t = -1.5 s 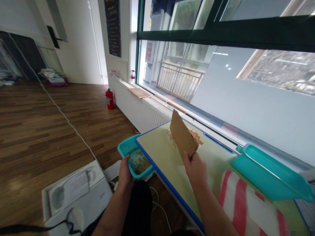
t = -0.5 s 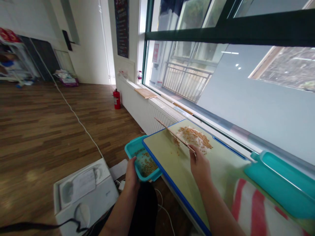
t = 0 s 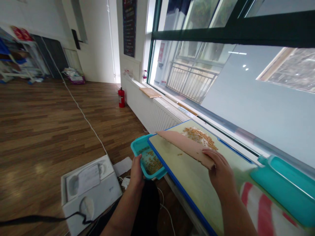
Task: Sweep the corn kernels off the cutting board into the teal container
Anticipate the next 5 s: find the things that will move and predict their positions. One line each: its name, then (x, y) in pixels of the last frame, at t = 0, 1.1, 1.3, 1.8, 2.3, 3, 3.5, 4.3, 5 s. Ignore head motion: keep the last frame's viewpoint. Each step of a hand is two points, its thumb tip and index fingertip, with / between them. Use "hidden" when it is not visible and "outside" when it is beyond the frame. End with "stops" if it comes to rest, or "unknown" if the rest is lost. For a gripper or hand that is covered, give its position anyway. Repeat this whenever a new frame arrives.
brown cardboard piece: (186, 146) (195, 139) (194, 141) (191, 142) (189, 142) (174, 140) (164, 139) (174, 141) (175, 134)
teal container with kernels: (149, 158) (146, 156) (147, 156) (147, 156) (147, 157) (147, 157) (146, 156) (146, 153) (146, 143)
left hand: (141, 155)/(143, 153) (139, 151)/(137, 149) (140, 151)/(138, 149) (140, 152)/(138, 150) (140, 152)/(138, 150) (140, 151)/(136, 150) (139, 151)/(133, 150) (139, 148)/(135, 147) (140, 134)/(142, 135)
right hand: (211, 162)/(203, 152) (204, 159)/(204, 156) (202, 159)/(201, 156) (196, 161)/(196, 159) (192, 161)/(193, 160) (176, 160)/(177, 153) (164, 158)/(167, 155) (170, 162)/(175, 174) (174, 149)/(177, 158)

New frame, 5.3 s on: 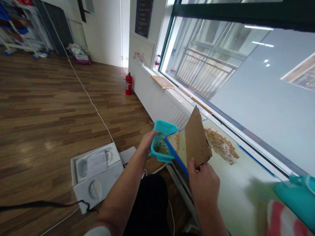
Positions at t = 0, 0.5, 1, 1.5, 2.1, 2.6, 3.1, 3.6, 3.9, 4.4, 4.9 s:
brown cardboard piece: (196, 139) (186, 136) (180, 134) (178, 133) (193, 138) (177, 135) (176, 136) (198, 155) (186, 159) (186, 161) (195, 154)
right hand: (194, 159)/(193, 167) (184, 157)/(185, 155) (178, 154)/(179, 149) (176, 154)/(179, 149) (189, 159)/(191, 160) (176, 157)/(178, 153) (175, 160)/(176, 155) (197, 177)/(196, 190) (185, 191)/(182, 187) (188, 191)/(182, 189) (193, 181)/(191, 198)

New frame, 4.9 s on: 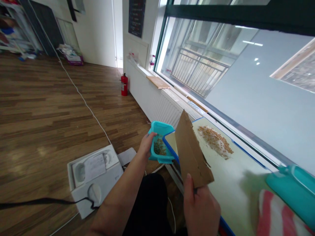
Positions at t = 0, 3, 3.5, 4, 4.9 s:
brown cardboard piece: (191, 151) (249, 140) (244, 140) (239, 140) (221, 142)
teal container with kernels: (161, 142) hidden (191, 149) stops
right hand: (190, 176)/(189, 192) (258, 166)/(251, 159) (254, 165)/(247, 160) (251, 163)/(244, 159) (234, 161)/(233, 155)

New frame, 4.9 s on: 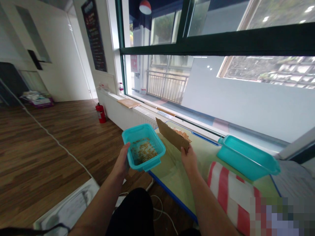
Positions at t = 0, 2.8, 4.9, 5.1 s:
teal container with kernels: (143, 147) hidden (110, 168) (111, 168)
pile of corn kernels: (183, 135) (183, 135) (168, 142) (164, 142)

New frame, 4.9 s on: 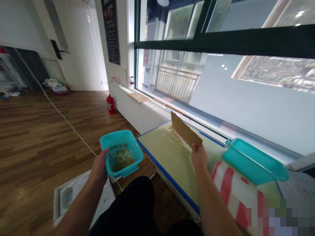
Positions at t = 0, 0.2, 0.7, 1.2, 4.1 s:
brown cardboard piece: (186, 131) (182, 133) (182, 134) (180, 135) (156, 137)
pile of corn kernels: (178, 136) (174, 136) (186, 132) (184, 131) (182, 134)
left hand: (110, 150)/(114, 148) (112, 150)/(116, 148) (115, 151)/(120, 150) (114, 152)/(119, 153) unknown
right hand: (194, 144)/(196, 141) (192, 144)/(193, 141) (191, 145)/(192, 143) (189, 146)/(190, 144) (165, 151)/(168, 155)

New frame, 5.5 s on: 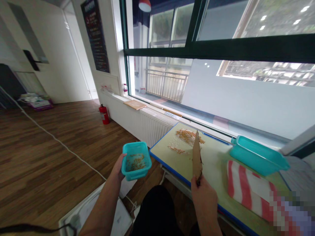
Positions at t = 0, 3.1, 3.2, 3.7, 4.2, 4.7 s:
brown cardboard piece: (197, 157) (165, 138) (166, 138) (168, 140) (163, 143) (162, 144)
teal container with kernels: (136, 160) (148, 157) (148, 157) (149, 157) (149, 159) (148, 160)
left hand: (128, 154)/(134, 154) (143, 149)/(147, 150) stops
right hand: (196, 175)/(196, 172) (179, 147)/(177, 145) (179, 148)/(177, 146) (179, 151)/(177, 148) (177, 153)/(175, 154) (175, 155)/(177, 161)

